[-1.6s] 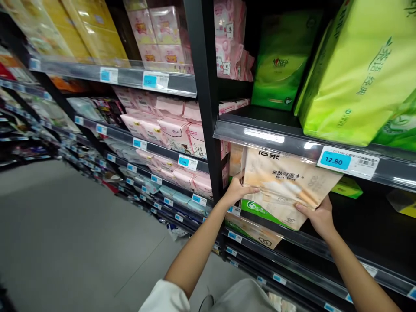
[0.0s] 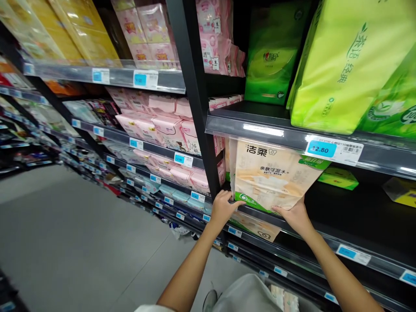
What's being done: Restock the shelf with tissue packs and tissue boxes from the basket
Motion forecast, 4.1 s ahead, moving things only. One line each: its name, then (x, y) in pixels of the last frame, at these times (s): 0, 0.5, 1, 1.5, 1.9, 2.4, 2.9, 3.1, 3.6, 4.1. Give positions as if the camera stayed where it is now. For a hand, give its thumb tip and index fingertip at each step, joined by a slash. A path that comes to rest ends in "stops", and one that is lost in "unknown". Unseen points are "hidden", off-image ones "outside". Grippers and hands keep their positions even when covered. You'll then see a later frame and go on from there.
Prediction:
peach tissue multipack with green trim: (273, 179) (272, 177) (272, 175) (265, 174) (241, 173) (227, 168) (234, 172) (242, 173) (302, 191) (309, 185)
left hand: (243, 201)/(232, 204) (239, 200)/(232, 185) (251, 202)/(232, 182) (245, 201)/(226, 184) (259, 207)/(233, 186) (251, 200)/(222, 184) (243, 191)/(217, 175) (253, 195)/(238, 182) (284, 202)/(277, 191) (299, 198)/(288, 177)

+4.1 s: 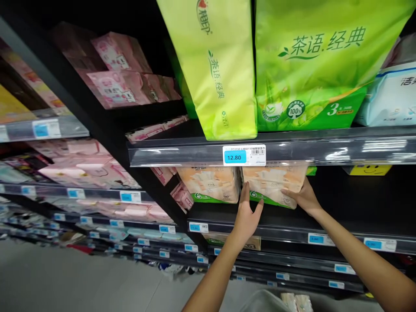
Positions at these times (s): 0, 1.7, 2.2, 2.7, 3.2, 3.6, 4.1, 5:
peach tissue multipack with green trim: (273, 182) hidden hidden hidden (256, 160) stops
left hand: (261, 199)/(249, 181) (256, 214)/(260, 207) (257, 213)/(260, 207) (261, 221)/(265, 212) (236, 292)/(242, 293) outside outside outside

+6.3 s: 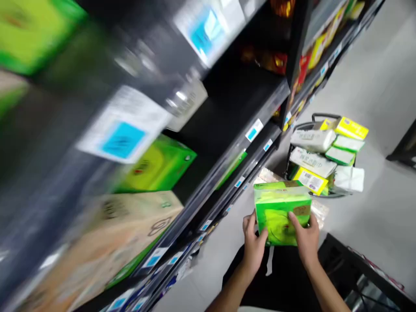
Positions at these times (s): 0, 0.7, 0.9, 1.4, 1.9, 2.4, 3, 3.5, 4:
green tissue pack: (282, 213) hidden hidden hidden hidden outside (183, 217) (184, 182) (225, 149)

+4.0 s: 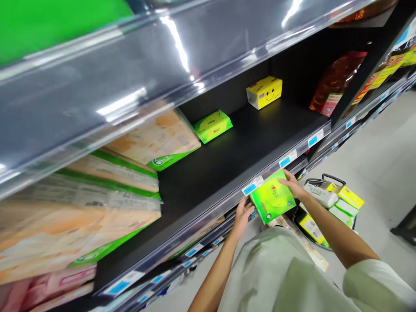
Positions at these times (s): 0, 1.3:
green tissue pack: (272, 197) (286, 193)
right hand: (277, 180)/(276, 173) (294, 173)/(290, 170)

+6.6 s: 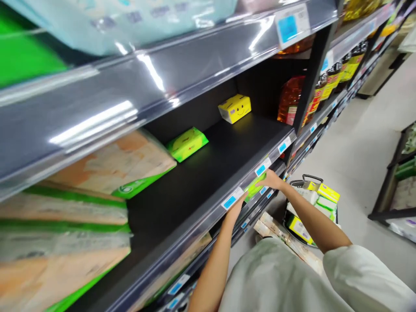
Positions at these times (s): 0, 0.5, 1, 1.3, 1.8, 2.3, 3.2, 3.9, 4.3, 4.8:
green tissue pack: (256, 186) (237, 203) (215, 224) (212, 227) (210, 230) (213, 229) (214, 224) stops
peach tissue multipack with green trim: (307, 259) (307, 259) (307, 259) (307, 259) (307, 259) (307, 259) (307, 259) (307, 259) (299, 258) (298, 260)
left hand: (249, 193)/(243, 189) (230, 203)/(229, 208) (224, 225)/(210, 224) (220, 236)/(212, 233) (196, 254)/(197, 251) (187, 296)/(189, 288) (269, 258)/(270, 257) (282, 267)/(280, 271) (278, 266)/(276, 270) (274, 265)/(273, 268)
right hand: (255, 185)/(257, 174) (242, 195)/(246, 191) (222, 212)/(225, 206) (219, 215)/(222, 209) (221, 215)/(225, 211) (223, 222)/(227, 202) (312, 308)/(315, 311) (293, 272)/(297, 264) (296, 267)/(296, 258) (295, 269)/(296, 258)

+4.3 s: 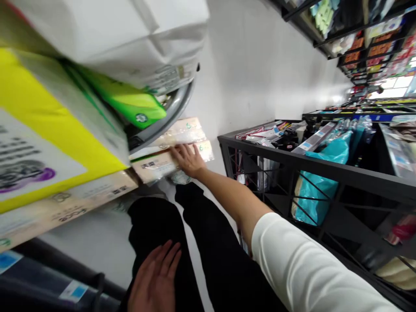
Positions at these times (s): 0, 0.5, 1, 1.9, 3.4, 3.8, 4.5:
peach tissue multipack with green trim: (172, 162) (178, 164) outside hidden hidden hidden hidden
left hand: (154, 254)/(161, 249) (142, 274)/(151, 260) unknown
right hand: (182, 159)/(173, 147) (183, 163)/(174, 148) (225, 266)/(214, 215) unknown

